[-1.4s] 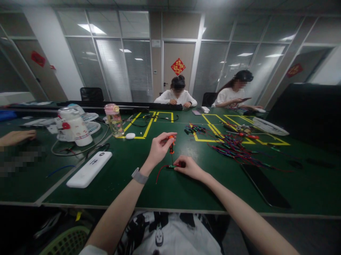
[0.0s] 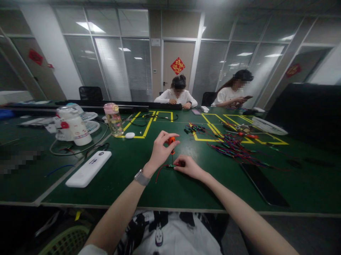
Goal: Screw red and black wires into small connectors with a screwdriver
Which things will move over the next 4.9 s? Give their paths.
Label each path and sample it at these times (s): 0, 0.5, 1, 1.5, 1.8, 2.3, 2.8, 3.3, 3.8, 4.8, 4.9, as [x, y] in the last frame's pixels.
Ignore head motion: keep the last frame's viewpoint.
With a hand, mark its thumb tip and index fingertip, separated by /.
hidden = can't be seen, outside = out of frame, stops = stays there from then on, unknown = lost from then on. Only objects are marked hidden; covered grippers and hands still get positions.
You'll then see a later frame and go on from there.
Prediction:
left hand: [179, 142]/[180, 137] [179, 141]/[182, 135] [174, 137]/[179, 134] [172, 136]/[177, 131] [175, 138]/[176, 133] [175, 138]/[179, 131] [174, 138]/[181, 135] [180, 141]/[178, 138] [175, 143]/[178, 132] [179, 141]/[177, 137] [182, 142]/[178, 139]

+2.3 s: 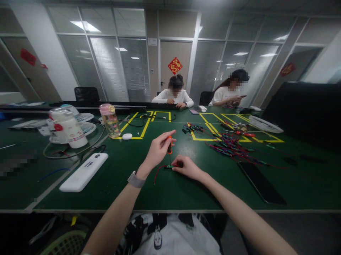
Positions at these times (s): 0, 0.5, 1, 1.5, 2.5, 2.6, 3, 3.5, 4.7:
left hand: [173, 138]/[177, 131] [171, 139]/[178, 135] [177, 141]/[176, 139] [173, 144]/[176, 133] [176, 142]/[175, 137] [180, 143]/[176, 140] [179, 140]/[181, 138] [177, 139]/[181, 134] [176, 144]/[179, 134]

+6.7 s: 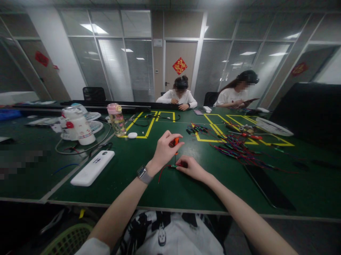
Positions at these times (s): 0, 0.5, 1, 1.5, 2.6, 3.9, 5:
orange and black screwdriver: [176, 151] [174, 151] [173, 149] [175, 149] [175, 149] [168, 143] [175, 151]
left hand: [183, 143]/[182, 138] [181, 141]/[179, 140] [178, 141]/[178, 136] [178, 141]/[179, 133] [178, 139]/[180, 131] [167, 133]/[168, 125] [178, 140]/[182, 135]

